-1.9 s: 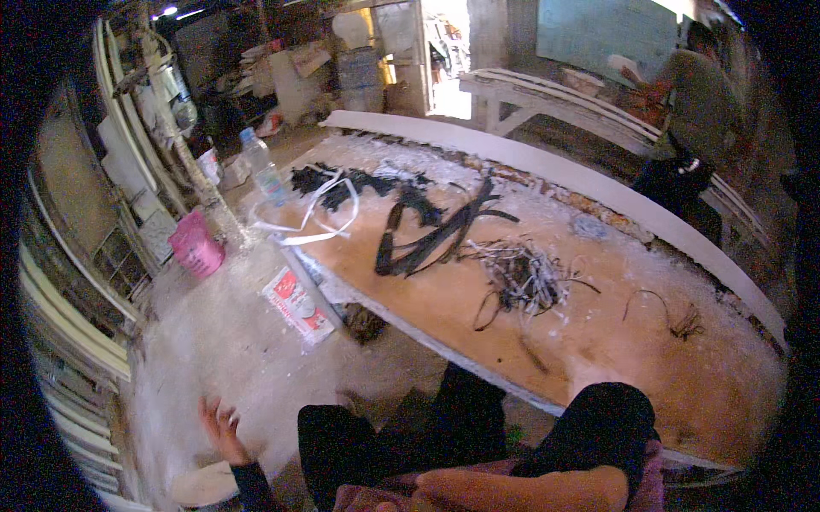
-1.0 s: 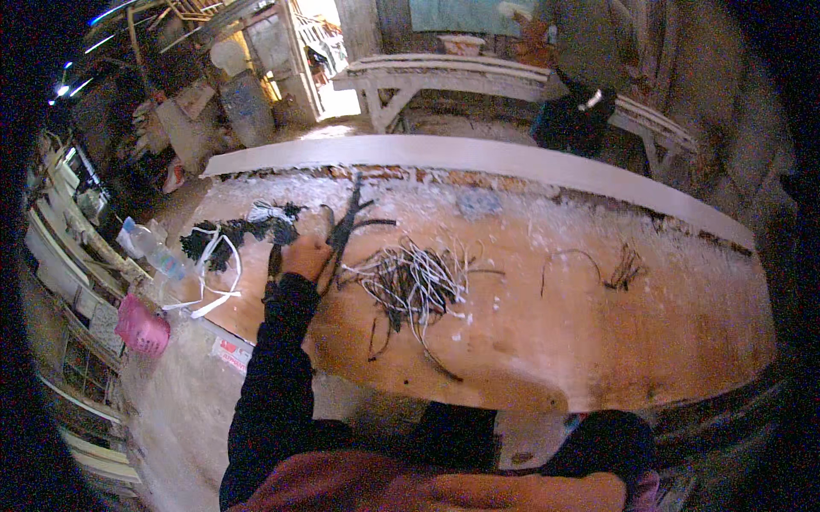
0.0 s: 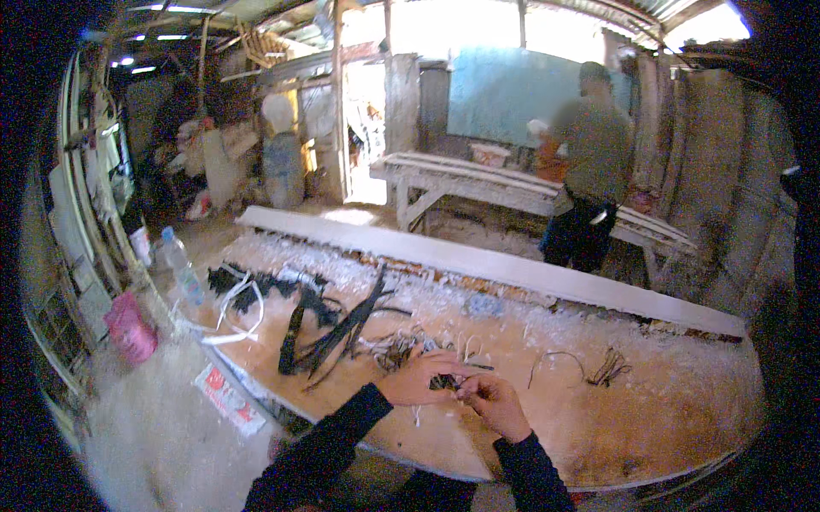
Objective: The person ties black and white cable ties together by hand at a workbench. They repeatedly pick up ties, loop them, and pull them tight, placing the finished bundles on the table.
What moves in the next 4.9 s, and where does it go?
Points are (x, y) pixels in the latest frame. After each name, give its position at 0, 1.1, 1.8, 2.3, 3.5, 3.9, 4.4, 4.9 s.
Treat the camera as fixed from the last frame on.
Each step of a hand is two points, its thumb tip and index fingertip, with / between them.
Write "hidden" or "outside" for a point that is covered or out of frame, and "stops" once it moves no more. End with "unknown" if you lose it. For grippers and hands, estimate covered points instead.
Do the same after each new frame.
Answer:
black flat tie strip: (464, 380) (471, 324) (507, 313) (502, 327) (485, 324) (468, 312) (468, 314) (439, 329)
left hand: (448, 384)/(465, 374) (431, 329)/(428, 327) (446, 339)/(448, 335) (459, 348)/(459, 351) (464, 359)/(466, 357) (457, 344)/(459, 347) (458, 346)/(458, 349) (457, 352)/(458, 352)
right hand: (462, 395)/(462, 393) (523, 334)/(520, 321) (511, 340)/(512, 335) (476, 348)/(477, 348) (472, 350)/(478, 348) (466, 356)/(469, 353) (465, 361)/(466, 356) (471, 354)/(473, 356)

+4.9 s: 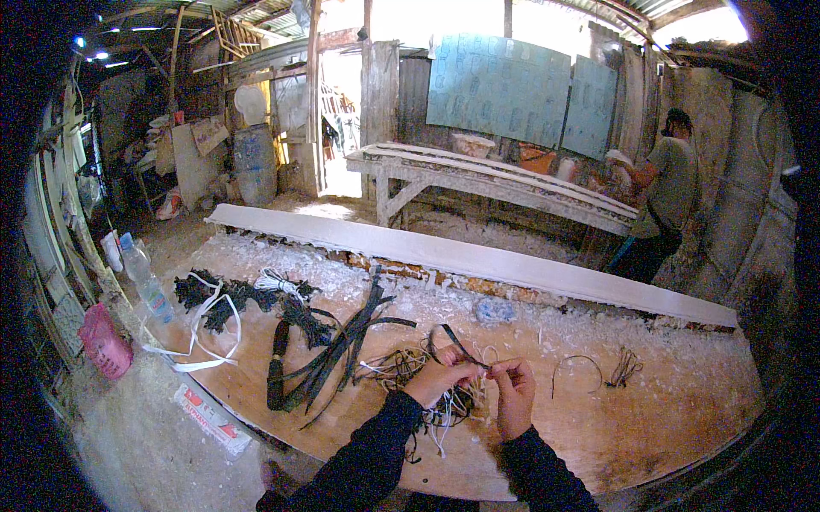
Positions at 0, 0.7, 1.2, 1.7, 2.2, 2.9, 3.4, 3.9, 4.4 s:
black flat tie strip: (454, 343) (462, 332) (481, 334) (511, 335) (508, 335) (515, 352) (490, 362) stops
left hand: (478, 369)/(479, 368) (478, 363)/(479, 360) (478, 365)/(472, 364) (483, 366)/(480, 362) (482, 366)/(480, 362) (477, 373)/(478, 353) (483, 377)/(484, 351) (484, 376)/(485, 368) (484, 371)/(483, 364)
right hand: (495, 370)/(496, 372) (489, 370)/(488, 364) (483, 371)/(483, 373) (492, 370)/(488, 376) (497, 369)/(495, 371) (484, 383)/(486, 378) (495, 367)/(494, 373) stops

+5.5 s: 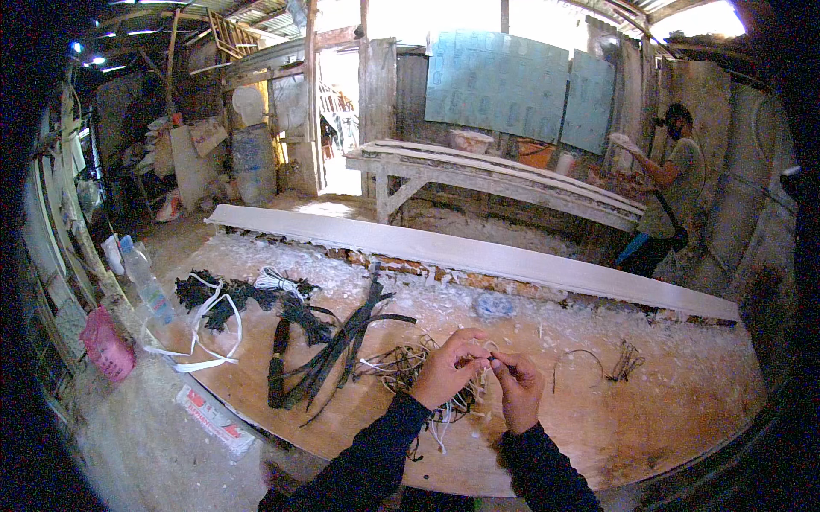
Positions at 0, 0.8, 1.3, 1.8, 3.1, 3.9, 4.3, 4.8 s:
black flat tie strip: (493, 358) (494, 365) (488, 362) (490, 362) (490, 362) (478, 371) stops
right hand: (494, 364)/(494, 357) (497, 362)/(499, 363) (494, 363)/(488, 362) (499, 364)/(494, 361) (497, 364)/(497, 358) (492, 371)/(505, 366) (499, 368)/(510, 362) (488, 376)/(501, 366)

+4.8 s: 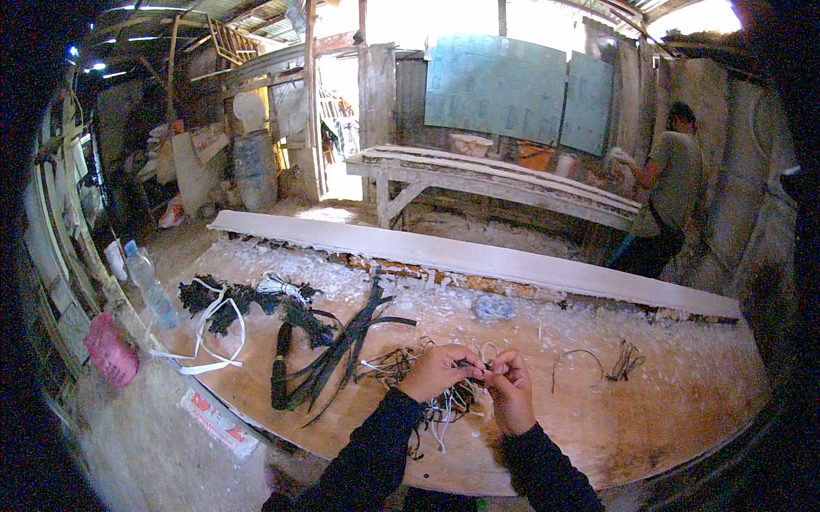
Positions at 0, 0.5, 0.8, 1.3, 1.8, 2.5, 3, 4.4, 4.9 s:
black flat tie strip: (477, 369) (477, 372) (474, 367) (480, 374) (484, 380) (480, 383) (516, 366) (495, 359) (478, 367)
left hand: (479, 373)/(480, 369) (469, 366)/(469, 363) (467, 359)/(468, 353) (477, 368)/(481, 361) (482, 372)/(485, 368) (483, 373)/(486, 366) (488, 375)/(494, 358) (473, 362)/(466, 357) (457, 351)/(455, 347)
right hand: (487, 376)/(500, 366) (486, 379)/(500, 374) (474, 382)/(481, 369) (488, 390)/(494, 388) (480, 395)/(486, 394) (478, 397)/(481, 397) (518, 369)/(522, 368) (525, 361)/(528, 359) (498, 399)/(501, 398)

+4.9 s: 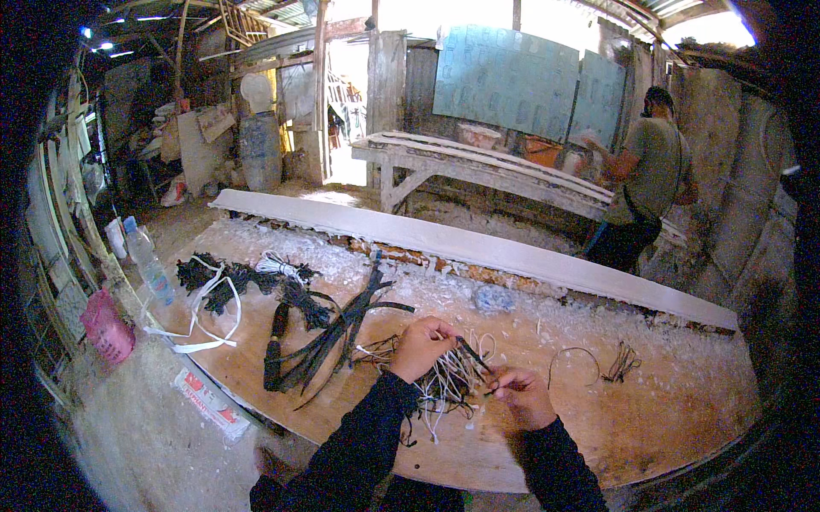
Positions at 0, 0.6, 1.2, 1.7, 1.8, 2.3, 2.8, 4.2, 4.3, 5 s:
black flat tie strip: (475, 358) (498, 372) (468, 362) (498, 374) (503, 376) (480, 351) (475, 364) (471, 361) (474, 358) (506, 361)
left hand: (455, 341)/(453, 336) (482, 391)/(472, 384) (449, 336)/(447, 330) (476, 382)/(476, 373) (479, 397)/(477, 388) (455, 341)/(446, 340) (454, 343)/(456, 341) (455, 343)/(456, 341) (461, 349)/(462, 346) (488, 373)/(484, 373)
right hand: (494, 392)/(497, 391) (526, 358)/(529, 351) (492, 395)/(489, 392) (513, 367)/(522, 367) (528, 359)/(532, 359) (505, 369)/(507, 366) (487, 392)/(493, 393) (486, 388)/(489, 383) (493, 378)/(496, 376) (527, 349)/(525, 348)

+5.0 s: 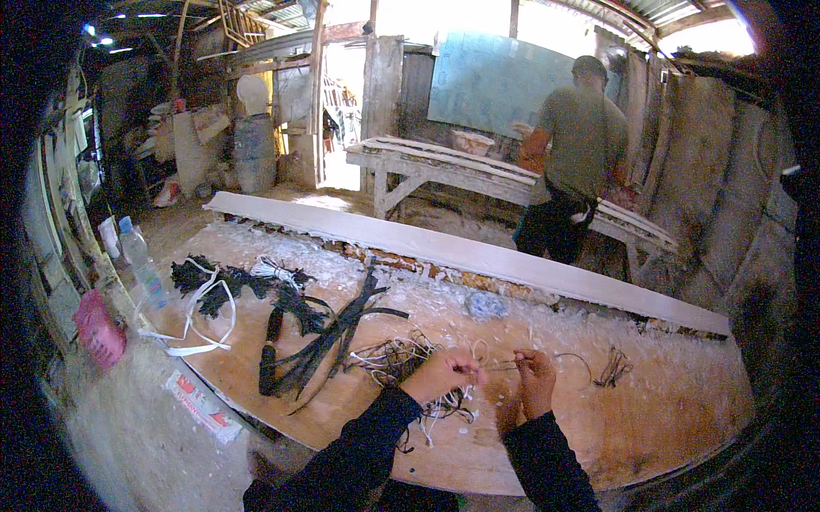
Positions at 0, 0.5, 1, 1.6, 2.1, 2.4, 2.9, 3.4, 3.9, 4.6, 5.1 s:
black flat tie strip: (500, 366) (451, 370) (481, 366) (497, 361) (454, 371) (462, 369) (500, 383) (477, 354) (460, 360) (457, 355) (480, 366)
black flat tie strip: (320, 385) (320, 385) (320, 385) (320, 385) (320, 385) (320, 385) (320, 385) (320, 385) (320, 385) (320, 385) (334, 394)
left hand: (482, 378)/(477, 378) (441, 338)/(438, 338) (466, 361)/(467, 359) (480, 371)/(473, 368) (445, 339)/(439, 338) (452, 347)/(451, 342) (487, 413)/(484, 410) (457, 349)/(454, 349) (438, 329)/(438, 336) (431, 324)/(429, 323) (343, 346)/(332, 339)
right hand: (520, 355)/(518, 354) (461, 407)/(454, 397) (488, 382)/(496, 384) (517, 355)/(517, 355) (463, 409)/(457, 397) (470, 398)/(474, 395) (519, 361)/(523, 361) (501, 365)/(506, 367) (479, 385)/(486, 388) (480, 385)/(486, 388) (493, 370)/(495, 372)

